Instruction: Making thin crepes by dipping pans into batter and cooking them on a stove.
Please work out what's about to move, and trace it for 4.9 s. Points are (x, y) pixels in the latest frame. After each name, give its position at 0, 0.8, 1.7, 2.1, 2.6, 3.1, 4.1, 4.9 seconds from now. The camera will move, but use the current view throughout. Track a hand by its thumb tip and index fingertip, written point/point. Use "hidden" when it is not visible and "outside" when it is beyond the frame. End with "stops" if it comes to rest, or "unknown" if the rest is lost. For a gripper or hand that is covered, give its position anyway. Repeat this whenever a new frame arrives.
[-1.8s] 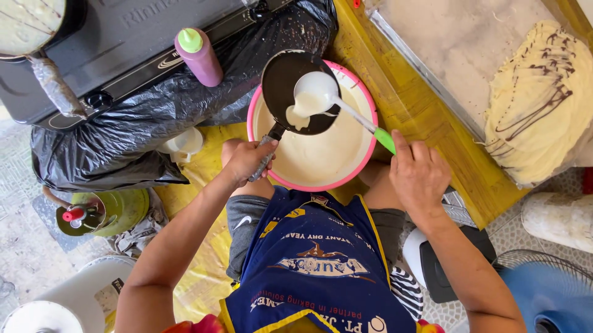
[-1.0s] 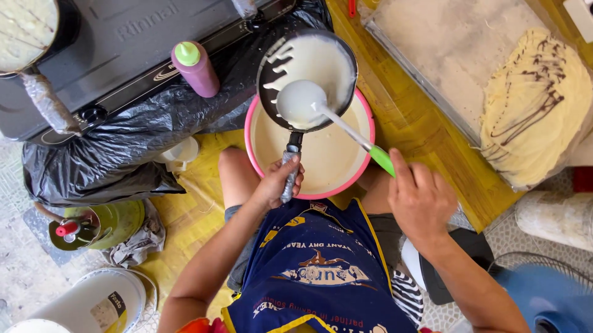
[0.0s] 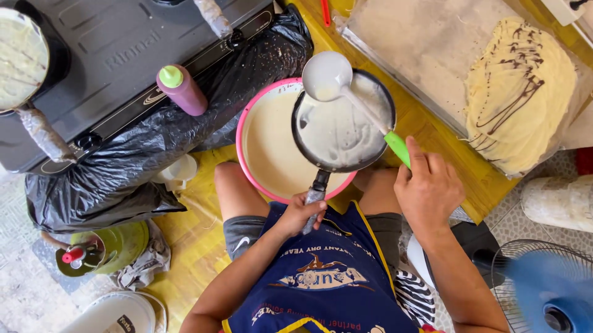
black frying pan with wrapped handle: (343, 121) (294, 123) (319, 126) (290, 122) (303, 141) (284, 124) outside outside
black frying pan with wrapped handle: (209, 14) (209, 14) (209, 14) (209, 14) (209, 14) (209, 14) outside (515, 114)
ladle with green handle: (363, 108) (348, 168) (326, 137) (353, 161) (341, 186) (338, 185) (349, 189) (349, 189)
thin crepe with chocolate lines: hidden hidden hidden hidden hidden outside outside (461, 64)
left hand: (326, 203)/(323, 207) (258, 182)/(234, 170) (283, 184)/(278, 191) (259, 184)/(245, 191) (256, 187)/(250, 193) (256, 184)/(240, 182) (200, 4)/(215, 18) (246, 97)/(281, 116)
right hand: (415, 161)/(409, 141) (376, 190)/(372, 177) (361, 175)/(361, 161) (382, 191)/(384, 183) (362, 201)/(355, 194) (344, 172)/(351, 172) (399, 69)/(380, 66) (489, 189)/(521, 171)

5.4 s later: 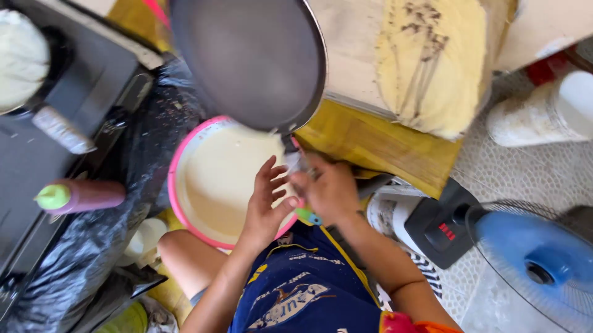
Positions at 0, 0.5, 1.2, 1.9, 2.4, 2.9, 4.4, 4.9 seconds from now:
black frying pan with wrapped handle: (248, 56) (42, 281) (231, 208) (186, 198) outside (209, 204) (204, 163) (250, 180)
ladle with green handle: (307, 216) (307, 216) (307, 216) (307, 216) (302, 206) (297, 196) (229, 188) (270, 177)
purple squeeze bottle with green cap: (83, 195) (83, 195) (255, 203) (229, 171) (91, 195) stops
left hand: (299, 200)/(272, 159) (152, 329)/(144, 329) (252, 278)/(246, 280) (222, 278)/(221, 279) outside (224, 271)/(214, 284) (236, 229)/(247, 231) (246, 218)/(250, 232)
right hand: (286, 176)/(295, 169) (128, 213)/(119, 165) (260, 224)/(253, 187) (209, 190)/(230, 135) (116, 220)/(109, 160) (313, 190)/(314, 189) (316, 193)/(299, 185) (331, 195)/(324, 175)

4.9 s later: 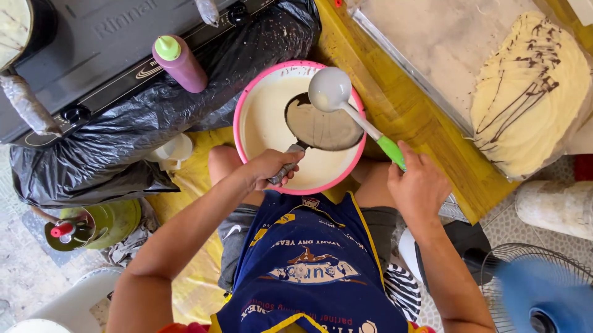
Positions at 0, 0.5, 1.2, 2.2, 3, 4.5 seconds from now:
black frying pan with wrapped handle: (324, 121) (342, 122) (345, 129) (304, 125) (310, 114) hidden
black frying pan with wrapped handle: (12, 30) (12, 30) (12, 30) (12, 30) (12, 30) (560, 140)
ladle with green handle: (359, 119) (398, 124) (400, 115) (339, 175) hidden (352, 180)
thin crepe with chocolate lines: (12, 30) (12, 30) (12, 30) (12, 30) (12, 30) (566, 139)
left hand: (301, 155)/(296, 170) (304, 183)/(296, 189) (305, 188)/(300, 192) (251, 167)/(247, 159) (277, 179)/(272, 184) unknown
right hand: (397, 165)/(402, 143) (422, 176)/(434, 159) (422, 166)/(436, 150) (355, 188)/(349, 180) (66, 118)/(86, 118) (470, 206)/(487, 204)

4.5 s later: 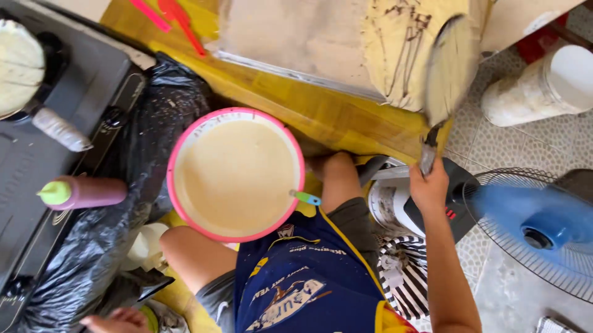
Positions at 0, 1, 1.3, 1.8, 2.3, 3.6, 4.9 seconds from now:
black frying pan with wrapped handle: (450, 69) (114, 111) (84, 138) outside outside outside outside
purple squeeze bottle with green cap: (85, 192) (85, 192) (85, 192) (85, 192) (85, 192) (85, 192) (96, 182)
thin crepe with chocolate lines: (451, 69) (410, 61) (410, 61) (409, 59) (410, 53) (409, 64) (409, 64)
right hand: (412, 167)/(423, 159) (245, 183)/(228, 205) (276, 158)/(276, 172) (421, 44)/(426, 38) (418, 43)/(423, 38) (422, 97)/(427, 110) (82, 210)/(97, 167)

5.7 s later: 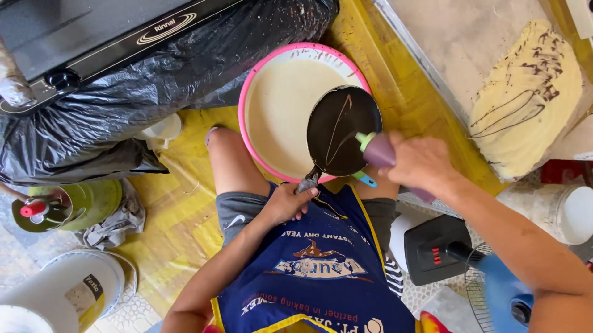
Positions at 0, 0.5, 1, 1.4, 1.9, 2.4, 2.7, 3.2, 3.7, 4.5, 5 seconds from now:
black frying pan with wrapped handle: (344, 130) (246, 81) (49, 135) (277, 112) (294, 95) (299, 90) (288, 82) (323, 70) (348, 115) (338, 103) (318, 89)
ladle with green handle: (365, 179) (365, 179) (356, 169) (349, 161) (393, 132) (361, 117) (373, 89) (369, 121) (385, 114) (398, 117) (402, 126)
purple squeeze bottle with green cap: (389, 157) (349, 76) (181, 36) stops
left hand: (315, 191)/(308, 202) (248, 181)/(250, 193) (170, 222)/(168, 219) (258, 187)/(246, 198) (258, 156)/(237, 159) (274, 143)/(268, 159) (263, 143)/(266, 160) (305, 151)/(309, 165) (313, 171)/(303, 181) (307, 167)/(301, 179) (294, 157)/(284, 167)
right hand: (378, 178)/(391, 147) (324, 88)/(358, 48) (198, 84)/(219, 29) (356, 167)/(358, 163) (426, 153)/(427, 146) (406, 159)/(400, 138) (414, 140)/(413, 117) (422, 171)/(415, 152) (411, 164)/(420, 144) (420, 165)/(432, 151) (423, 176)/(435, 161)

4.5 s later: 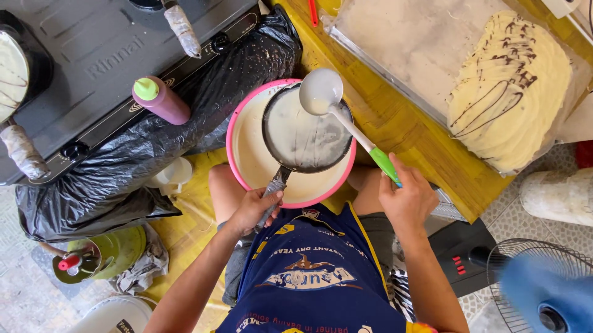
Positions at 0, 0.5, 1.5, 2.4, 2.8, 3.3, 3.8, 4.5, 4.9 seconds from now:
black frying pan with wrapped handle: (162, 4) (162, 4) (162, 4) outside outside (507, 1) (563, 10) (275, 11) (31, 172)
black frying pan with wrapped handle: (308, 128) (287, 119) (291, 136) (269, 127) outside outside stops
ladle with green handle: (355, 131) (366, 138) (333, 181) (349, 186) stops
thin crepe with chocolate lines: hidden hidden hidden outside outside (502, 7) (534, 46) (550, 7) hidden
left hand: (283, 191)/(281, 203) (269, 183)/(264, 194) (255, 188)/(236, 192) (266, 187)/(263, 198) (193, 23)/(206, 44) (153, 7)/(193, 26) (236, 144)/(266, 160) (340, 151)/(313, 121) (158, 261)/(155, 259)
right hand: (387, 173)/(391, 157) (395, 182)/(403, 166) (348, 194)/(339, 185) outside/(168, 20) outside (490, 123)/(473, 106) (543, 97)/(566, 68) (332, 117)/(312, 134) (161, 127)/(182, 79)

